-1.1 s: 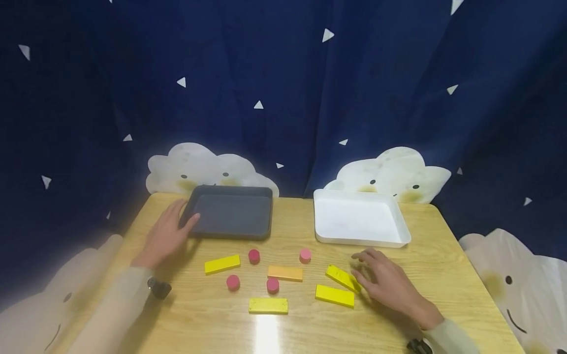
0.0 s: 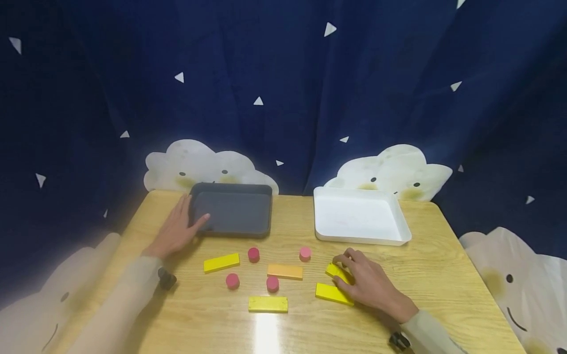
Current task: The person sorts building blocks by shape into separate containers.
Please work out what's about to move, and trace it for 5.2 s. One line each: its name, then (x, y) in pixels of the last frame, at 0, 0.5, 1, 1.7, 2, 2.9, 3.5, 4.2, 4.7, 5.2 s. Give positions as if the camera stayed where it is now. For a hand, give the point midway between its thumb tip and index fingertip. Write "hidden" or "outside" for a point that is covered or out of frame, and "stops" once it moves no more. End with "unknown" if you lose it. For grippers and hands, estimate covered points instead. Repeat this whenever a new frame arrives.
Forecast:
yellow rectangular block: (341, 275) (341, 275) (341, 275) (338, 272) (336, 268) (304, 233) (277, 208) (246, 193) (225, 187) (216, 186)
right hand: (337, 271) (336, 272) (336, 273) (334, 271) (332, 266) (301, 231) (275, 207) (245, 192) (225, 187) (216, 185)

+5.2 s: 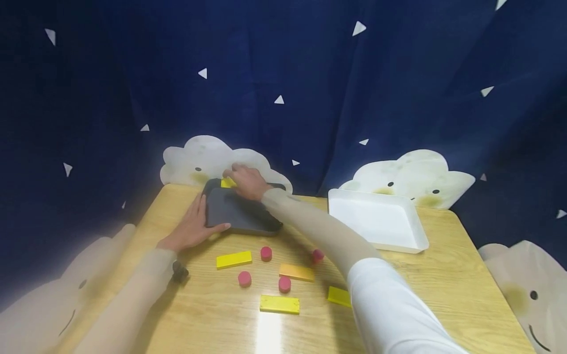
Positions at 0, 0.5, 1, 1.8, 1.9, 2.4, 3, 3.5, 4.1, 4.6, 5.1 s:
yellow rectangular block: (231, 183) (230, 188) (230, 189) (231, 193) (231, 192) (232, 193) (237, 194) stops
right hand: (231, 183) (230, 186) (232, 188) (232, 190) (232, 190) (232, 191) (229, 192) (240, 192) (263, 204) (289, 217) (321, 231)

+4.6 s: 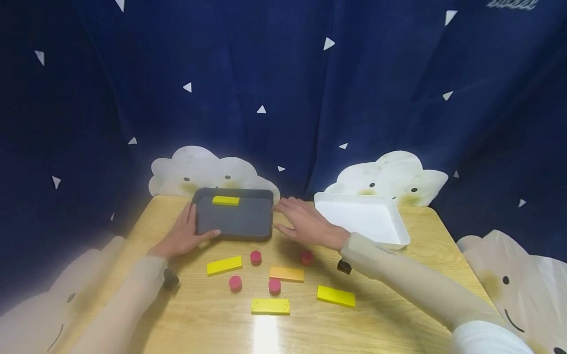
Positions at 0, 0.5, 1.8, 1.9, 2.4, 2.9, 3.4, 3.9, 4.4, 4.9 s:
yellow rectangular block: (336, 296) (336, 296) (336, 296) (336, 296) (335, 294) (335, 295) (339, 298) (342, 292) (339, 286) (329, 276)
right hand: (275, 219) (306, 231) (329, 282) (329, 284) (331, 294) (334, 296) (339, 299) (342, 294) (339, 286) (330, 277)

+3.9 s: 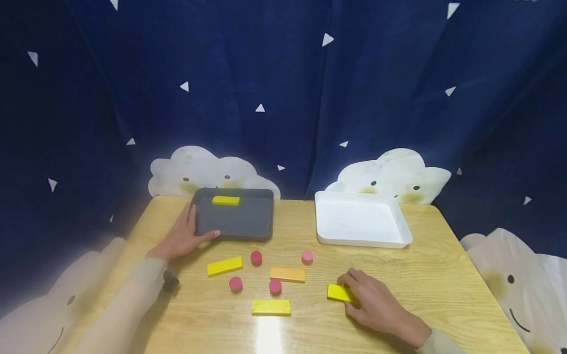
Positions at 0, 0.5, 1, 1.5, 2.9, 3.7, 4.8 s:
yellow rectangular block: (343, 294) (339, 287) (329, 278) (320, 262) (268, 204) (251, 191) (249, 195)
right hand: (343, 294) (341, 287) (331, 277) (324, 260) (272, 203) (256, 191) (253, 194)

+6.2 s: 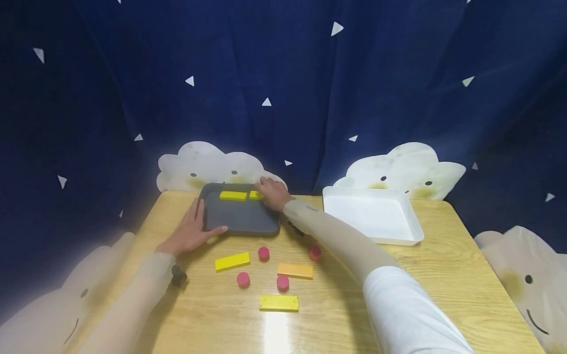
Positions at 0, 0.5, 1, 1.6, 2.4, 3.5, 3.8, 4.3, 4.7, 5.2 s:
right hand: (262, 193) (260, 187) (267, 190) (281, 204) (298, 233) (291, 265) (291, 268) (290, 268) (290, 270) (297, 273)

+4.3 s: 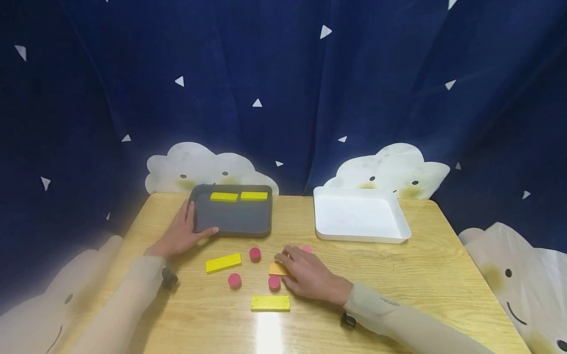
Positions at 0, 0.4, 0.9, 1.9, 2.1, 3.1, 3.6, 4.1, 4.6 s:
orange rectangular block: (283, 269) (283, 270) (287, 274) (307, 282) (310, 283) (309, 262) (291, 245) (265, 227) (242, 210)
right hand: (281, 268) (282, 269) (289, 272) (307, 281) (311, 281) (310, 260) (292, 243) (266, 226) (242, 210)

